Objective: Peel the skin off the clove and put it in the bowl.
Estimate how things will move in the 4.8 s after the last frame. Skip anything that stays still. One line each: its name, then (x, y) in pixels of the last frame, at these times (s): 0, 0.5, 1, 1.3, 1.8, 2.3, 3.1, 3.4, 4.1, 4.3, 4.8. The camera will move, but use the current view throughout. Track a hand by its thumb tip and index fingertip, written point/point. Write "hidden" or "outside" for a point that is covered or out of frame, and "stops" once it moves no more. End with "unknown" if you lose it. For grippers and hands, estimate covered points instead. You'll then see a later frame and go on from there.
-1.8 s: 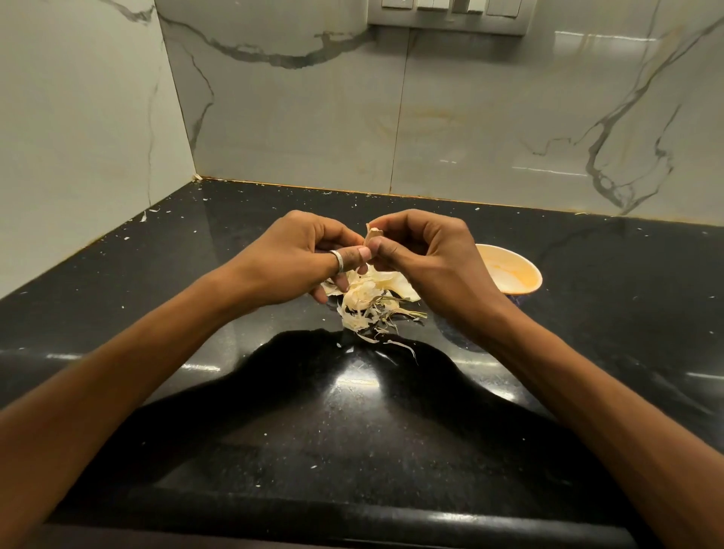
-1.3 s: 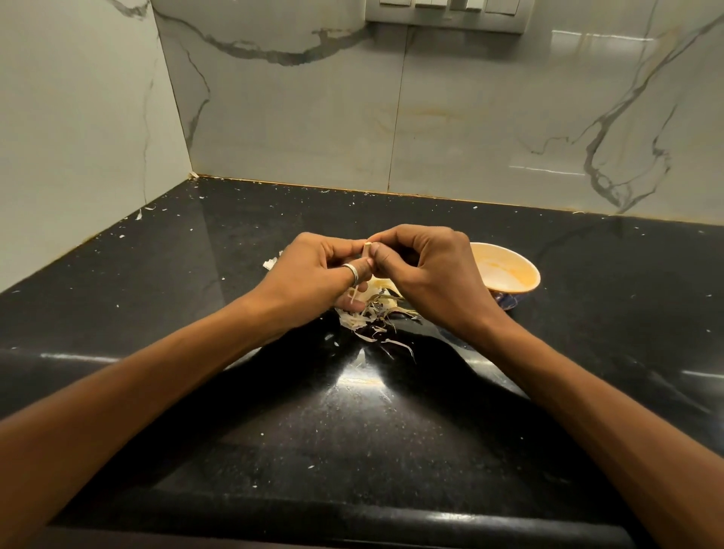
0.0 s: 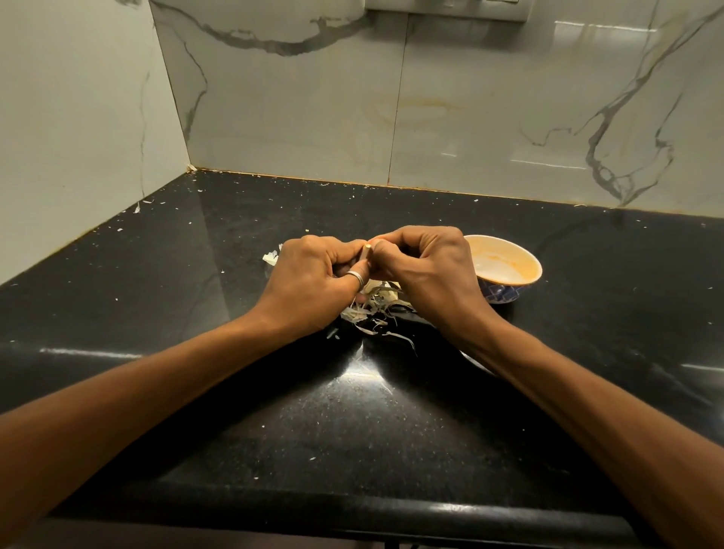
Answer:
garlic clove: (366, 251) (367, 253) (369, 247) (367, 241) (372, 236) (375, 237) (374, 246) (374, 250) (369, 234) (365, 227) (369, 249)
left hand: (369, 257)/(373, 262) (366, 258)/(377, 254) (368, 255)/(377, 251) (368, 252)/(376, 243) (367, 246)/(383, 242) (359, 236)/(367, 231) (364, 241)/(371, 237) (364, 244)/(374, 242) (380, 244)/(379, 222) (370, 237)/(371, 224) (363, 237)/(371, 250)
right hand: (378, 245)/(367, 252) (376, 249)/(364, 252) (380, 244)/(372, 247) (380, 239)/(376, 246) (373, 245)/(367, 227) (367, 249)/(372, 242) (366, 251)/(372, 251) (370, 252)/(372, 253) (379, 232)/(376, 223) (380, 231)/(375, 226) (371, 245)/(378, 272)

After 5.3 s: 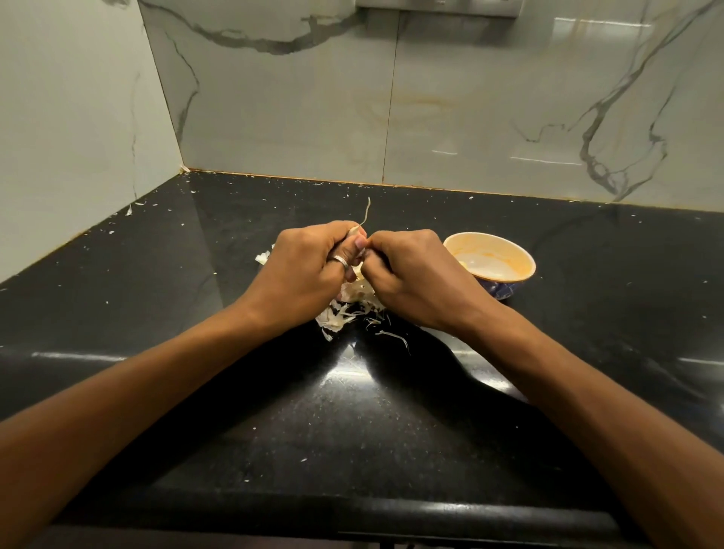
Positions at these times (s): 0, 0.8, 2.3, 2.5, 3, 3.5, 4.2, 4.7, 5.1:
left hand: (360, 233)/(362, 254) (367, 243)/(360, 273) (351, 233)/(362, 224) (354, 238)/(361, 225) (366, 255)/(358, 236) (358, 256)/(357, 236) (357, 246)/(353, 227) (359, 250)/(357, 232) (358, 252)/(363, 233)
right hand: (366, 249)/(383, 274) (364, 260)/(374, 284) (372, 243)/(369, 254) (361, 238)/(368, 261) (373, 244)/(368, 264) (369, 240)/(363, 255) (370, 234)/(365, 252) (368, 238)/(365, 260) (363, 233)/(368, 269)

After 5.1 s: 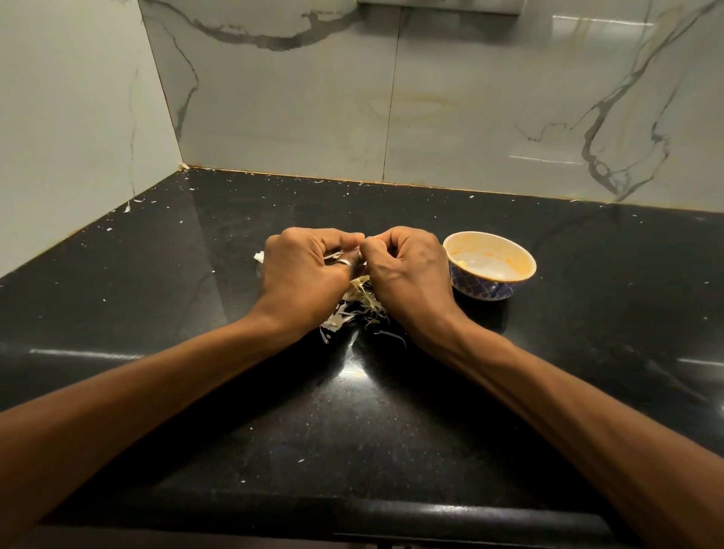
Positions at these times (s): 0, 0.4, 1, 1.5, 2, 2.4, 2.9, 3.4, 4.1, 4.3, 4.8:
garlic clove: (358, 251) (360, 252) (363, 232) (355, 230) (352, 228) (356, 236) (355, 240) (355, 246) (356, 252) stops
left hand: (357, 251)/(362, 232) (364, 252)/(368, 234) (362, 238)/(361, 226) (355, 237)/(374, 236) (351, 233)/(367, 222) (359, 241)/(374, 233) (356, 250)/(372, 257) (357, 258)/(377, 261) (352, 263)/(375, 259) (350, 264)/(373, 265) (350, 265)/(378, 265)
right hand: (363, 232)/(368, 268) (361, 234)/(369, 272) (376, 233)/(362, 242) (365, 228)/(358, 238) (378, 235)/(364, 236) (377, 223)/(368, 220) (365, 233)/(358, 238) (364, 240)/(360, 247) (361, 250)/(359, 262) (358, 246)/(359, 261) (351, 246)/(365, 262)

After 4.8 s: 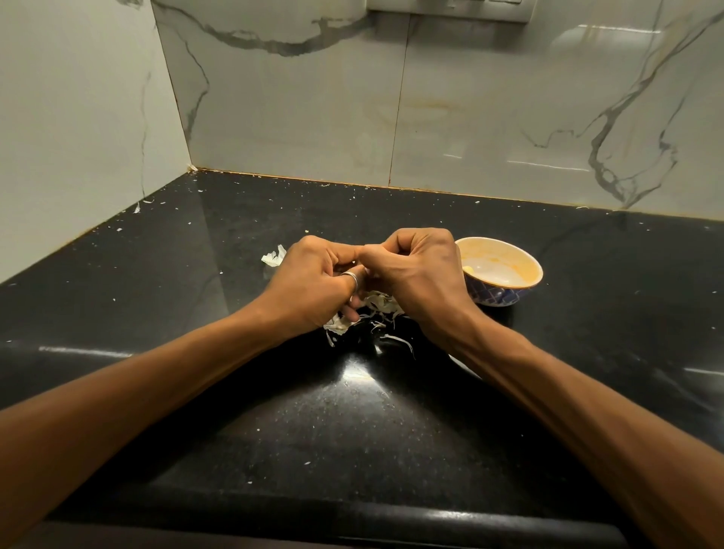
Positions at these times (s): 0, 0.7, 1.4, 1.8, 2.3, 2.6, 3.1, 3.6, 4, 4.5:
garlic clove: (360, 259) (362, 260) (360, 244) (361, 243) (362, 240) (362, 240) (363, 242) (371, 239) (351, 221) (360, 230)
left hand: (357, 269)/(385, 270) (365, 270)/(385, 277) (363, 254)/(376, 250) (362, 255)/(376, 245) (368, 256)/(373, 228) (366, 253)/(368, 225) (364, 254)/(367, 227) (369, 252)/(379, 232) (352, 229)/(360, 209) (358, 239)/(367, 218)
right hand: (358, 250)/(372, 266) (362, 250)/(372, 270) (370, 245)/(365, 242) (370, 236)/(369, 244) (370, 230)/(378, 244) (374, 236)/(373, 250) (374, 244)/(371, 252) (382, 243)/(381, 250) (384, 242)/(379, 249) (387, 240)/(386, 243)

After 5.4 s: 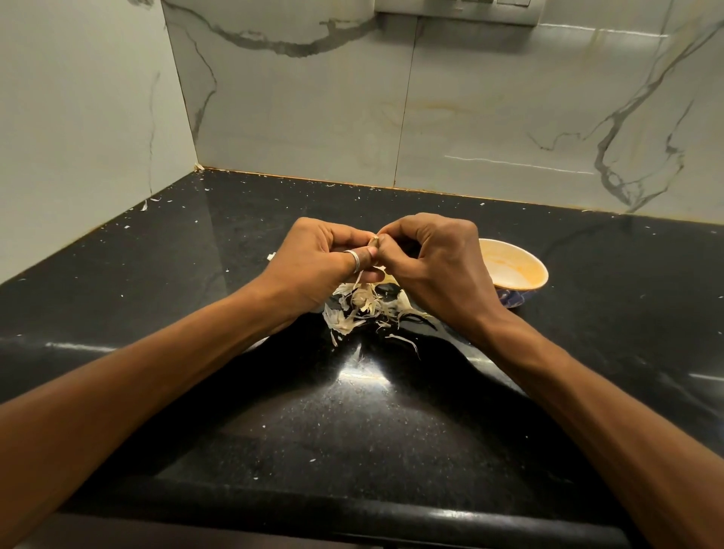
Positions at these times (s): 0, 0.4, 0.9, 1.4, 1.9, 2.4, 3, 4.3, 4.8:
garlic clove: (374, 245) (377, 241) (377, 236) (361, 222) (364, 222) (375, 228) (374, 233) (363, 213) (362, 211)
left hand: (371, 258)/(385, 244) (376, 254)/(387, 239) (375, 243)/(387, 236) (358, 221)/(370, 218) (360, 222)/(371, 215) (367, 235)/(378, 226) (369, 241)/(377, 231) (356, 213)/(367, 206) (355, 211)/(367, 205)
right hand: (383, 235)/(376, 242) (390, 229)/(381, 238) (392, 225)/(386, 234) (393, 226)/(387, 237) (393, 231)/(385, 230) (381, 233)/(385, 227) (383, 234)/(386, 232) (368, 248)/(375, 251) (383, 244)/(390, 242)

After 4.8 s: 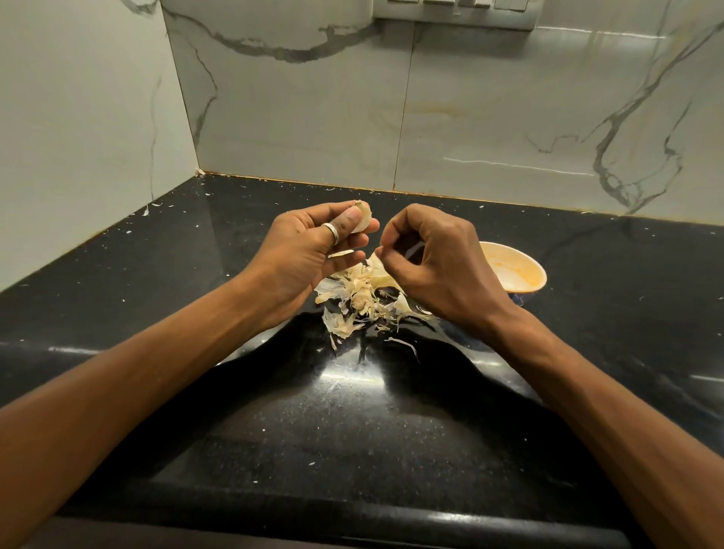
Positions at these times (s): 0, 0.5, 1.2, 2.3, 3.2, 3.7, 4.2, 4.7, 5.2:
garlic clove: (361, 215) (379, 221) (383, 231) (381, 229) (393, 228) (376, 240) (377, 246) stops
left hand: (354, 215)/(366, 209) (366, 223)/(371, 222) (371, 229)/(374, 221) (346, 225)/(356, 230) (349, 227)/(355, 228) (367, 233)/(365, 227) (369, 240)/(366, 237) stops
right hand: (382, 248)/(388, 245) (378, 239)/(378, 222) (377, 241)/(376, 214) (382, 242)/(381, 216) (390, 233)/(391, 215) (377, 241)/(366, 224) (377, 248)/(369, 246) (374, 249)/(366, 254) (375, 247)/(366, 236)

